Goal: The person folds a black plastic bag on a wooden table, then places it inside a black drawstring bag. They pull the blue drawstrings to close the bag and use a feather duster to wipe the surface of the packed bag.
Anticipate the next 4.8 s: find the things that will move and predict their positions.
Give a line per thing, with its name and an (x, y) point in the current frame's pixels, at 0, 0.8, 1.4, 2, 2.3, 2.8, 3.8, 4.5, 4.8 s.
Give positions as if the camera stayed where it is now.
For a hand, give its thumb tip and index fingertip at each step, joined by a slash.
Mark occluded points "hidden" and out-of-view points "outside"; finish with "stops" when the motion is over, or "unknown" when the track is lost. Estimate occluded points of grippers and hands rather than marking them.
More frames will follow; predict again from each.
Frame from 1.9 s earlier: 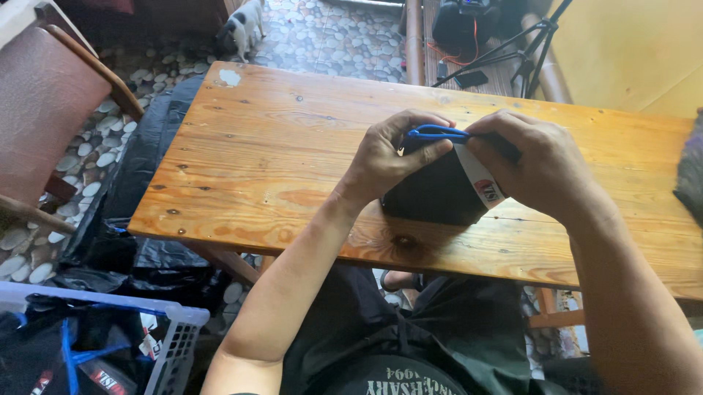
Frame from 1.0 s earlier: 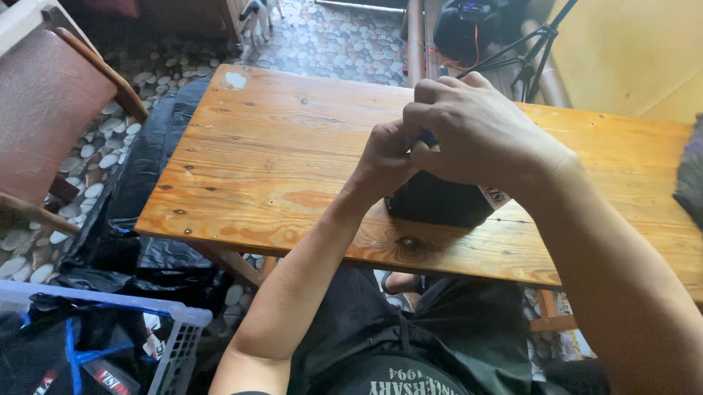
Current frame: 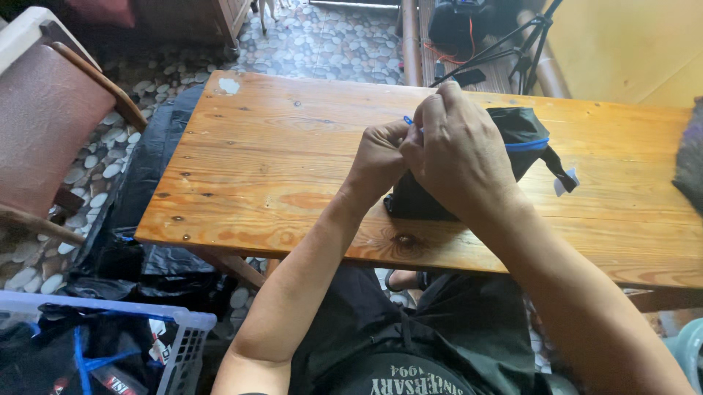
black pouch with blue zipper: (426, 195) (424, 183) (429, 176) (428, 173) (431, 173) (434, 178) stops
left hand: (429, 139)/(418, 162) (436, 148)/(441, 127) (440, 143)/(441, 124) (415, 141)/(415, 125) (414, 142)/(416, 128) (460, 167)/(446, 151) (455, 166)/(441, 155) stops
right hand: (415, 136)/(425, 128) (443, 130)/(455, 130) (468, 123)/(473, 125) (460, 171)/(469, 145) (465, 175)/(466, 157) (461, 178)/(463, 152) (483, 170)/(476, 158) (484, 172)/(486, 132) (473, 161)/(469, 135)

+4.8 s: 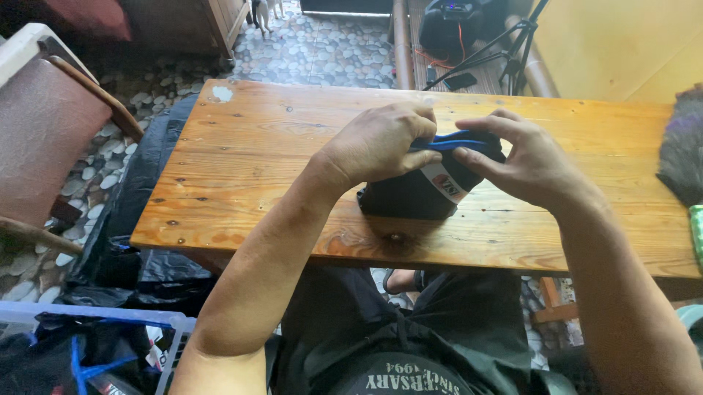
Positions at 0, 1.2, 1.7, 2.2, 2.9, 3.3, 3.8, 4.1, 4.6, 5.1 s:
left hand: (439, 165)/(431, 156) (435, 155)/(424, 136) (431, 155)/(423, 145) (421, 162)/(419, 135) (421, 163)/(415, 150) (422, 161)/(420, 150) (397, 157)/(401, 143) (395, 145)/(399, 139) (374, 144)/(388, 140) (375, 142)/(401, 132)
right hand: (459, 159)/(455, 135) (461, 155)/(460, 150) (449, 160)/(451, 131) (447, 157)/(446, 147) (445, 161)/(445, 144) (444, 159)/(441, 149) stops

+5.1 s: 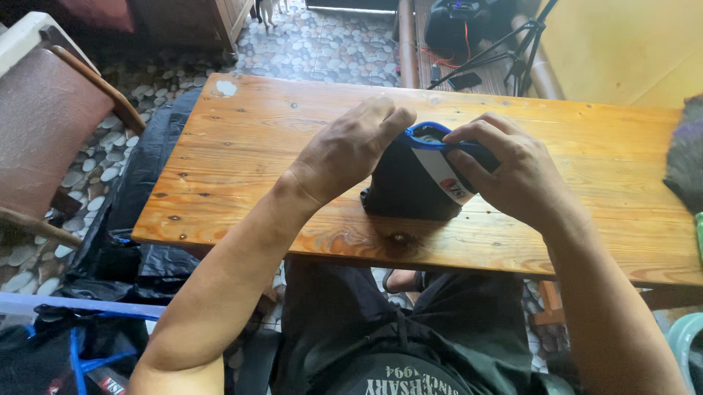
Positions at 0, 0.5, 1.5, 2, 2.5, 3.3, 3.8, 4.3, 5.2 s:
black pouch with blue zipper: (422, 172) (421, 173) (418, 177) (416, 176) (407, 181) (405, 180) (414, 169) (413, 168) (415, 178)
left hand: (381, 141)/(409, 132) (387, 140)/(404, 132) (424, 160)/(424, 137) (422, 150)/(422, 140) (420, 149)/(422, 138) (420, 147)/(423, 132) (405, 143)/(409, 127) (402, 142)/(404, 136) (455, 160)/(444, 132)
right hand: (454, 161)/(448, 150) (453, 163)/(429, 149) (430, 151)/(432, 145) (430, 150)/(436, 142) (403, 155)/(429, 128) (407, 125)/(429, 136) (456, 121)/(470, 123) (453, 159)/(458, 130) (460, 168)/(456, 151)

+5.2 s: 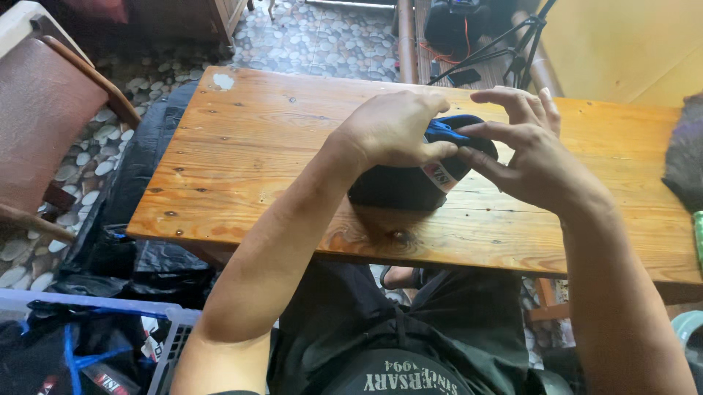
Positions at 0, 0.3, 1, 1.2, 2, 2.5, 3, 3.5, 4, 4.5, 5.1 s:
black pouch with blue zipper: (415, 174) (414, 174) (415, 174) (415, 175) (415, 173) (416, 168) (414, 170) (414, 168) (413, 179) (445, 153) (431, 165)
left hand: (456, 156)/(445, 128) (452, 153)/(447, 134) (449, 152)/(441, 137) (443, 148)/(447, 136) (446, 152)/(449, 134) (428, 127)/(438, 128) (416, 119)/(430, 126) (420, 107)/(421, 118) (485, 132)/(486, 134) (429, 137)/(408, 126) (429, 147)/(410, 123)
right hand: (461, 165)/(457, 148) (466, 156)/(456, 151) (467, 150)/(464, 133) (463, 153)/(465, 132) (451, 156)/(457, 136) (450, 158)/(455, 138) (451, 156)/(456, 138) (450, 158)/(454, 139) (452, 164)/(457, 151) (487, 151)/(488, 160) (437, 159)/(438, 136)

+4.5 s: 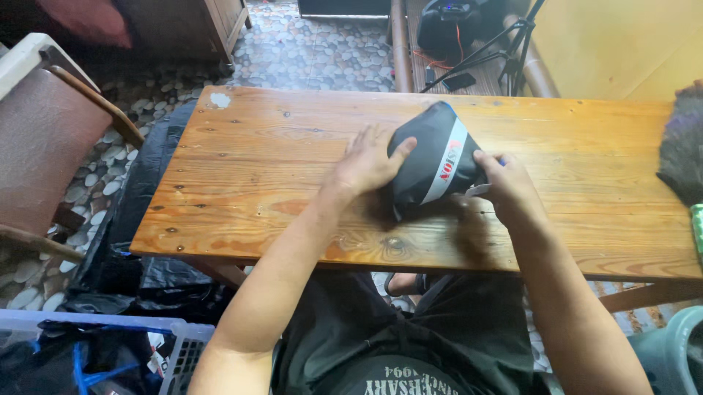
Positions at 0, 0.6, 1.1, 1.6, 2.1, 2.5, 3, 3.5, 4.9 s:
black pouch with blue zipper: (435, 160) (422, 173) (422, 176) (433, 173) (431, 176) (418, 173) (440, 158) (411, 172) (440, 169)
feather duster: (683, 137) (683, 137) (683, 137) (683, 137) (630, 124) (466, 102) (413, 173) (476, 163) (407, 172)
left hand: (417, 145)/(398, 136) (419, 155)/(400, 133) (420, 163)/(398, 143) (404, 148)/(372, 132) (402, 153)/(378, 156) (389, 144)/(355, 134) (373, 156)/(369, 152) (380, 145)/(366, 147) (372, 184)/(392, 166)
right hand: (477, 156)/(479, 165) (426, 166)/(428, 144) (423, 172)/(425, 150) (593, 142)/(614, 144) (609, 190)/(643, 182) (539, 150)/(537, 167) (490, 286)/(479, 235) (517, 265)/(515, 224) (468, 293)/(450, 244)

